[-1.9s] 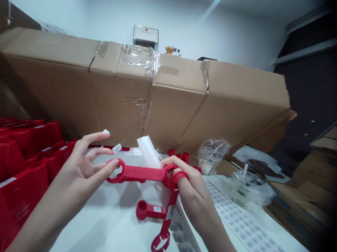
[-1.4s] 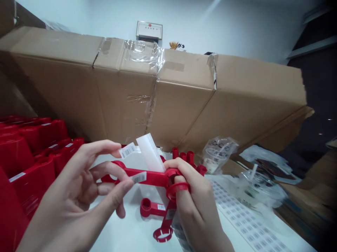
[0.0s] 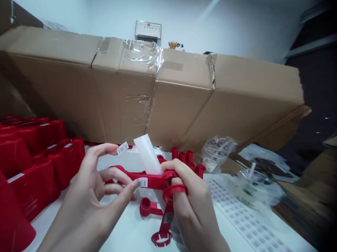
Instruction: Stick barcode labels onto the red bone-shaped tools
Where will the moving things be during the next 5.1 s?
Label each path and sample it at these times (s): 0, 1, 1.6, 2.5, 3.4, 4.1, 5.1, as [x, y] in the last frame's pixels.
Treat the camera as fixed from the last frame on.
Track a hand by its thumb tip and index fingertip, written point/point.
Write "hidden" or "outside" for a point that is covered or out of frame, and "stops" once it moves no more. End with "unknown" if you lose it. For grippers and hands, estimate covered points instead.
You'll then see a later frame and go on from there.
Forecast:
bunch of red bone-shaped tools: [162, 186] [156, 179] [157, 175] [159, 183] [162, 190] [161, 188] [157, 181]
white barcode label strip: [161, 189] [159, 186] [163, 186] [167, 190] [160, 190] [160, 189] [154, 186]
small barcode label: [142, 182] [144, 170] [148, 170] hidden hidden hidden hidden
small barcode label: [123, 148] [106, 131] [117, 144] [108, 139] [141, 180] [141, 180] [141, 163]
left hand: [137, 174]/[117, 150] [137, 160]/[112, 137] [123, 154]/[111, 139] [107, 144]/[102, 137] [139, 173]/[132, 180] [139, 175]/[133, 181] [125, 155]/[116, 153]
right hand: [172, 174]/[159, 183] [171, 168]/[158, 170] [173, 159]/[163, 164] [172, 161]/[164, 174] [169, 165]/[161, 180] [170, 165]/[161, 181] [166, 164]/[155, 170]

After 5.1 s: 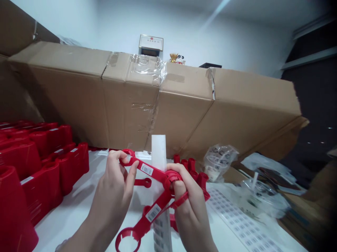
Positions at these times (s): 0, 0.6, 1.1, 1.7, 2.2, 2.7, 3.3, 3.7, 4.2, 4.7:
bunch of red bone-shaped tools: [162, 188] [170, 181] [173, 190] [182, 179] [195, 169] [196, 169] [208, 165] [181, 186] [182, 186] [179, 186]
white barcode label strip: [160, 192] [173, 189] [174, 194] [179, 199] [175, 194] [174, 196] [165, 200] [157, 197] [159, 196] [161, 190]
small barcode label: [147, 169] [158, 175] [172, 221] hidden hidden hidden hidden hidden hidden hidden
small barcode label: hidden hidden hidden hidden hidden hidden [165, 200] [157, 197] [160, 191] [157, 187]
left hand: [132, 162]/[123, 160] [122, 161]/[127, 165] unknown
right hand: [172, 171]/[161, 177] [178, 167]/[170, 174] [174, 176]/[171, 182] [187, 166]/[181, 171] [199, 155]/[194, 166] [200, 155]/[192, 159] [208, 153]/[202, 155] [176, 168]/[172, 173] [180, 168]/[170, 161] [181, 175]/[168, 164]

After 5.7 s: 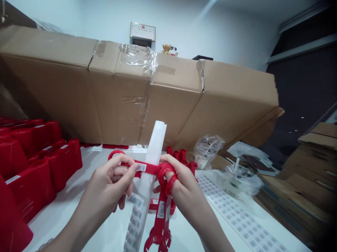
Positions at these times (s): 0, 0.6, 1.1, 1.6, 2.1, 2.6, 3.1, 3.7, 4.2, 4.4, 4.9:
bunch of red bone-shaped tools: [162, 182] [161, 182] [160, 176] [151, 182] [160, 175] [168, 174] [174, 163] [180, 163] [170, 177] [167, 182] [166, 181]
white barcode label strip: [146, 185] [145, 186] [146, 186] [137, 188] [147, 184] [161, 187] [162, 184] [171, 180] [159, 183] [158, 188] [159, 187]
small barcode label: [141, 167] [140, 166] [141, 160] [131, 164] [142, 162] [174, 198] hidden hidden hidden hidden hidden
small barcode label: [136, 200] [137, 195] [124, 163] [114, 139] [106, 141] [119, 147] hidden hidden [115, 138] [111, 136] [115, 138]
left hand: [140, 160]/[136, 172] [139, 161]/[133, 172] [124, 153]/[100, 159] [139, 161]/[112, 148] [121, 149]/[92, 140] [126, 167]/[101, 140] [145, 178]/[120, 160] [158, 195]/[139, 174] [121, 154]/[96, 140] [120, 152]/[97, 138] [124, 155]/[102, 141]
right hand: [162, 169]/[149, 167] [161, 170]/[156, 175] [162, 166]/[153, 167] [151, 167]/[145, 174] [159, 160]/[153, 164] [161, 159]/[164, 168] [174, 150]/[171, 152] [182, 149]/[175, 147] [166, 161]/[163, 169] [165, 171]/[162, 178] [163, 172]/[162, 174]

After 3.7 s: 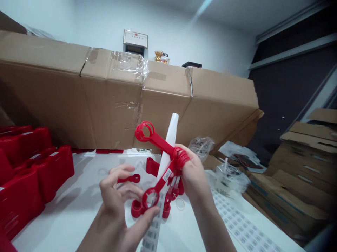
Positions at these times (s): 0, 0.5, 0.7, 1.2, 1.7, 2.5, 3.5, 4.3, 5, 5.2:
bunch of red bone-shaped tools: [170, 165] [160, 178] [157, 184] [156, 183] [162, 185] [155, 193] [155, 193] [151, 191] [161, 181] [165, 178]
white barcode label strip: [162, 182] [150, 185] [148, 190] [151, 189] [154, 184] [144, 185] [143, 185] [141, 185] [152, 184] [157, 188]
small barcode label: hidden [106, 142] [102, 141] [106, 143] [115, 157] [130, 179] [131, 178] [130, 172] [139, 170] [143, 174]
left hand: [149, 197]/[130, 177] [112, 158]/[87, 146] [111, 156]/[88, 143] [115, 160]/[93, 147] unknown
right hand: [172, 151]/[166, 150] [157, 163]/[154, 171] [155, 172]/[153, 179] [154, 174]/[153, 176] [162, 168]/[156, 171] [156, 178]/[146, 179] [155, 175]/[146, 181] [153, 174]/[144, 176] [158, 167]/[158, 168] [158, 170]/[160, 170]

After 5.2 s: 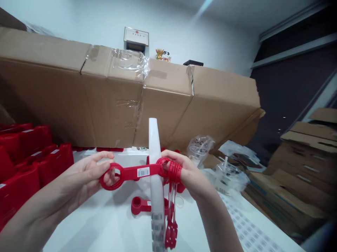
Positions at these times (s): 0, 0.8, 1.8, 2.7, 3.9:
bunch of red bone-shaped tools: [165, 176] [168, 178] [169, 172] [166, 173] [156, 191]
white barcode label strip: [157, 185] [159, 189] [157, 180] [149, 183] [142, 184]
small barcode label: [143, 172] [169, 196] [166, 182] [162, 181] [151, 205]
right hand: [158, 168]/[160, 168] [163, 165]/[163, 168] [175, 162]/[165, 158] [170, 164]/[160, 155] [160, 178]/[149, 174]

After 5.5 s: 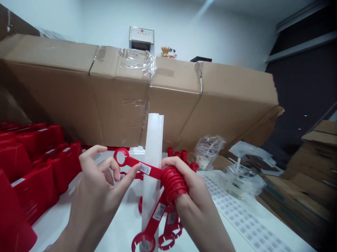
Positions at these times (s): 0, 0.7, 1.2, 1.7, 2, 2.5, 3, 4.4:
bunch of red bone-shaped tools: [166, 192] [164, 187] [165, 185] [162, 191] [162, 194] [162, 195] [162, 196] [159, 193]
white barcode label strip: [151, 183] [151, 182] [157, 185] [150, 181] [148, 182] stops
small barcode label: [159, 211] [160, 202] hidden hidden hidden hidden hidden hidden
small barcode label: [145, 169] [145, 165] [152, 182] [147, 191] [145, 196] [143, 201] [143, 203] [142, 196]
small barcode label: hidden hidden hidden [123, 155] [135, 179] [141, 180] [140, 178] [141, 171]
left hand: [138, 164]/[105, 151] [129, 151]/[123, 161] [125, 165]/[123, 161] [121, 160]/[115, 153] [137, 170]/[133, 167] [140, 172]/[144, 183] [137, 173]/[142, 182] [135, 163]/[118, 151]
right hand: [172, 181]/[158, 177] [167, 172]/[158, 171] [164, 167]/[159, 161] [166, 175]/[156, 170] [165, 178]/[154, 175] [165, 180]/[152, 177] [165, 182]/[152, 179] [160, 173]/[151, 172]

